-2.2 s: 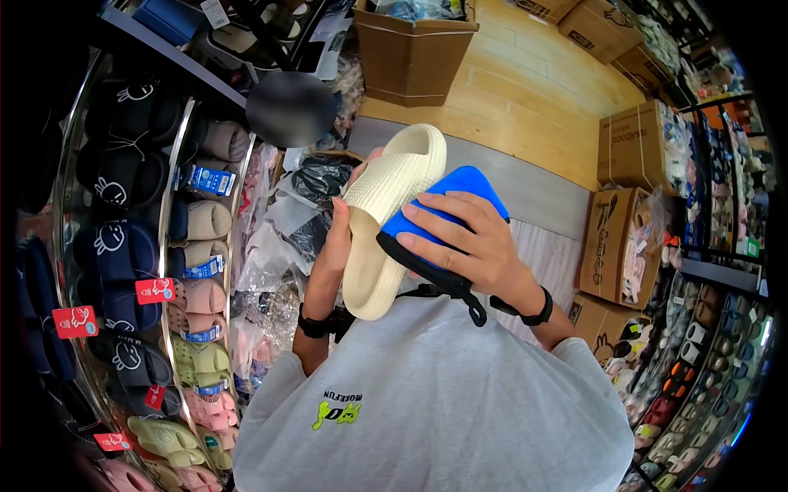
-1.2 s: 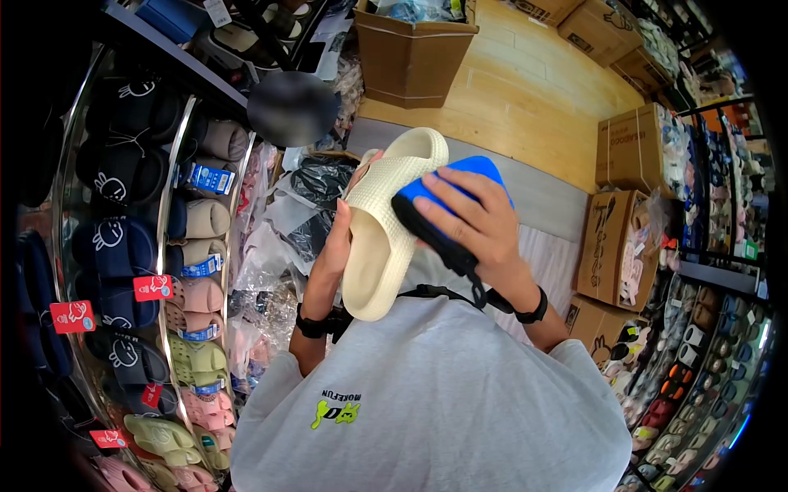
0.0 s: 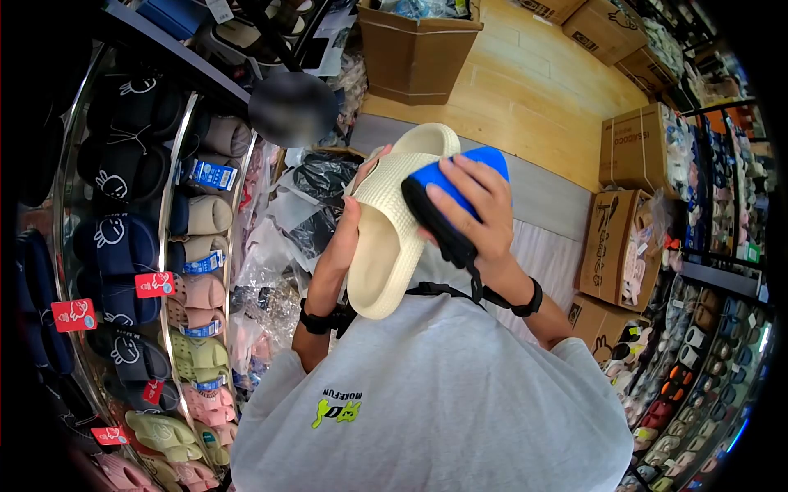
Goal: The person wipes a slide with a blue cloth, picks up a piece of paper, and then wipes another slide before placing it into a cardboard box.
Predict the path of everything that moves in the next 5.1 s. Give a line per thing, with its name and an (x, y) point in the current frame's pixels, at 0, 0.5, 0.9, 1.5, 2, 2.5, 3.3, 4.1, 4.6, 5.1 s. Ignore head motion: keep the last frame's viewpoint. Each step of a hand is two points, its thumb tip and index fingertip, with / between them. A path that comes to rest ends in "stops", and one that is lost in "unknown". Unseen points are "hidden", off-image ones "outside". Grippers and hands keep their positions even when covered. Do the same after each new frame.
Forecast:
pair of cream slides: (394, 215) (402, 214) (397, 212) (388, 217) (378, 215) (382, 214) (393, 201) (389, 206) (384, 205) (382, 211)
blue cloth with black trim: (457, 202) (462, 215) (457, 224) (457, 207) (447, 187) (444, 184) (428, 213) (438, 203) (428, 214) (440, 211)
left hand: (335, 186)/(386, 148) (347, 179)/(401, 144) (343, 179)/(402, 146) (337, 199)/(384, 143) (324, 186)/(381, 139) (336, 178)/(386, 141) (359, 174)/(370, 134) (356, 200)/(375, 138) (334, 188)/(380, 138) (337, 200)/(381, 142)
right hand: (417, 225)/(421, 187) (426, 241)/(420, 215) (438, 242)/(411, 233) (424, 235)/(421, 199) (413, 206)/(408, 174) (403, 207)/(407, 163) (403, 258)/(376, 229) (402, 242)/(391, 206) (408, 236)/(380, 231) (420, 237)/(392, 231)

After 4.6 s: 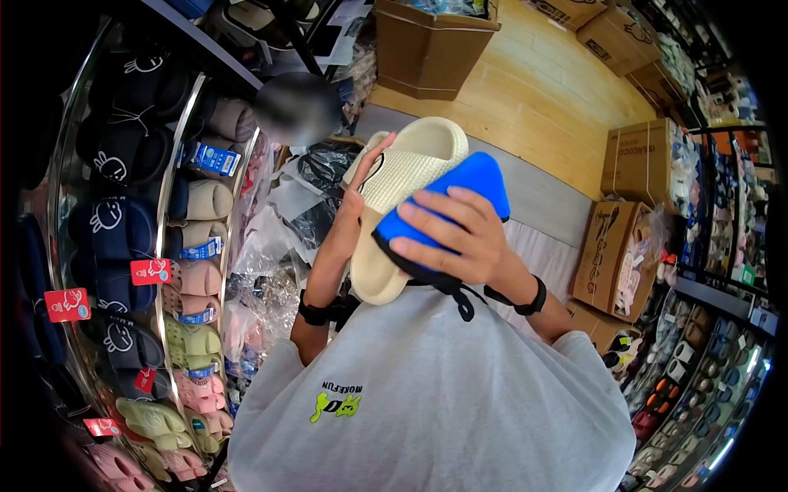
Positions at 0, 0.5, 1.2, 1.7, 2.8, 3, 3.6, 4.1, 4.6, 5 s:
blue cloth with black trim: (445, 220) (457, 218) (469, 204) (453, 215) (472, 205) (469, 209) (443, 234) (439, 238) (450, 234) (447, 233)
left hand: (351, 187)/(397, 135) (354, 201)/(397, 140) (353, 215)/(397, 135) (343, 198)/(388, 132) (337, 188)/(399, 136) (332, 185)/(400, 133) (320, 172)/(387, 129) (318, 167)/(389, 131) unknown
right hand: (421, 240)/(395, 235) (434, 243)/(407, 236) (427, 227)/(422, 194) (427, 234)/(404, 218) (448, 223)/(430, 205) (434, 231)/(424, 208) (416, 256)/(395, 250) (418, 264)/(390, 260) (426, 255)/(400, 254) (426, 252)/(400, 246)

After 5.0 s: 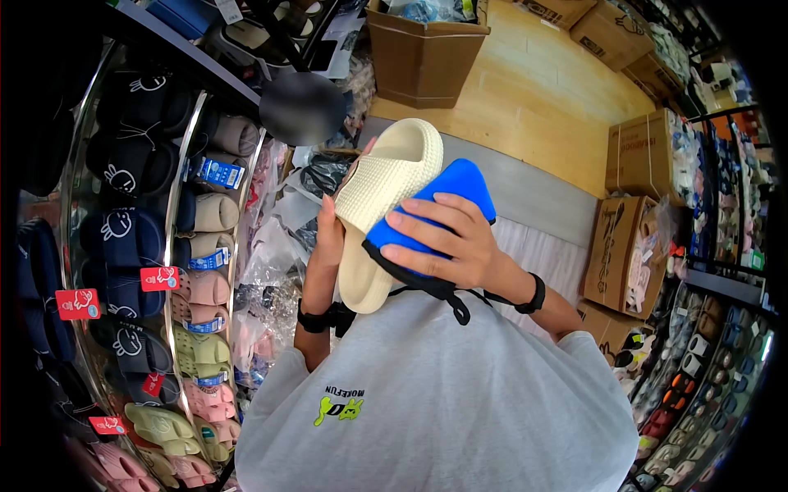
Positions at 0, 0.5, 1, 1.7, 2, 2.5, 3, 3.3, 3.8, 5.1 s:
blue cloth with black trim: (432, 226) (443, 218) (459, 199) (449, 214) (448, 216) (448, 212) (462, 195) (453, 206) (458, 193) (446, 205)
right hand: (414, 247)/(386, 240) (425, 238)/(395, 237) (434, 225)/(422, 193) (426, 251)/(404, 230) (426, 241)/(401, 224) (430, 240)/(405, 221) (436, 217)/(432, 178) (435, 230)/(421, 198) (429, 214)/(427, 171) (415, 233)/(408, 195)

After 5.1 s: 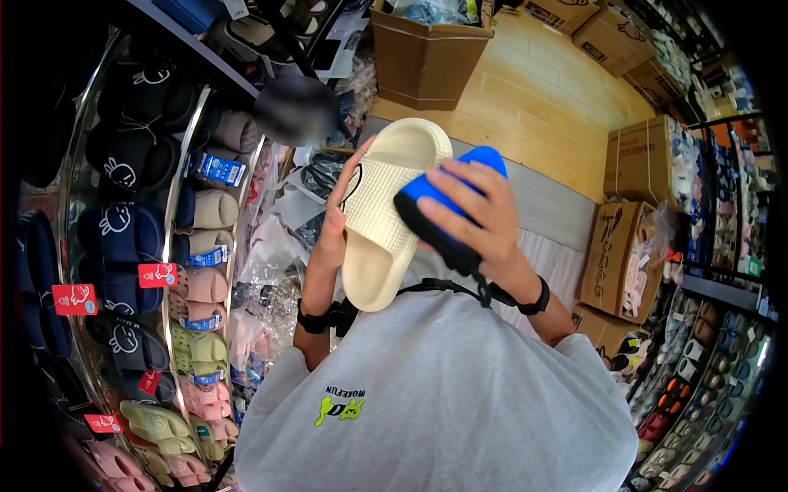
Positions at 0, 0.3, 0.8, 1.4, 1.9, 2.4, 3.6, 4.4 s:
blue cloth with black trim: (453, 207) (460, 193) (472, 191) (460, 192) (464, 213) (461, 219) (463, 220) (468, 217)
right hand: (421, 234)/(416, 196) (432, 221)/(430, 179) (439, 217)/(430, 185) (430, 227)/(427, 184) (435, 233)/(424, 208) (435, 241)/(423, 211) (444, 239)/(420, 221) (444, 240)/(428, 215)

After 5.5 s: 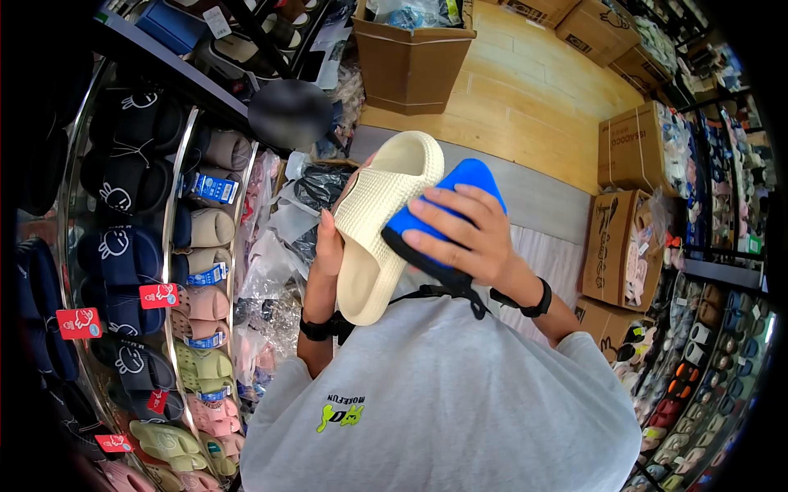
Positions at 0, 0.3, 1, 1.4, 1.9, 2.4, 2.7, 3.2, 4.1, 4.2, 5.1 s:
pair of cream slides: hidden hidden (383, 224) (390, 216) (388, 209) (388, 208) (387, 209) (391, 214) (388, 217) stops
blue cloth with black trim: (447, 225) (444, 221) (453, 217) (456, 217) (449, 226) (457, 206) (451, 223) (464, 197) (462, 189) (453, 206) (454, 205)
right hand: (429, 244)/(406, 225) (420, 242)/(401, 221) (419, 245)/(413, 212) (428, 240)/(420, 211) (429, 252)/(410, 228) (432, 225)/(427, 187) (437, 237)/(415, 217) (450, 211)/(436, 182) (442, 199)/(437, 161) (434, 223)/(414, 199) (436, 224)/(418, 196)

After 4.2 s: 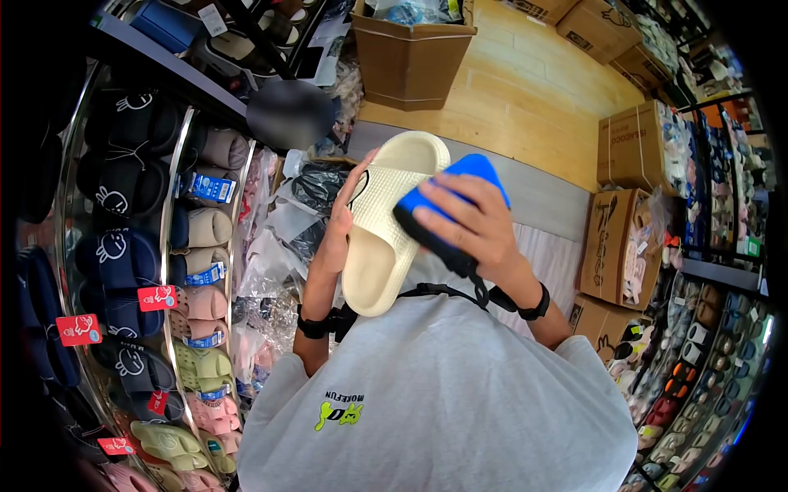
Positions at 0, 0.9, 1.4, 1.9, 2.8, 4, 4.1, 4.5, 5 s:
pair of cream slides: (387, 221) (384, 224) (386, 230) (388, 228) (396, 221) (464, 112) (473, 96) (502, 56) (509, 40)
blue cloth with black trim: (453, 212) (453, 211) (460, 197) (460, 205) (454, 210) (525, 70) (524, 63) (546, 38) (552, 24)
right hand: (433, 228)/(414, 204) (435, 229)/(417, 202) (434, 213)/(437, 169) (422, 226)/(421, 188) (410, 239)/(412, 198) (493, 108)/(489, 62) (501, 103)/(494, 61) (530, 70)/(527, 40) (541, 48)/(535, 23)

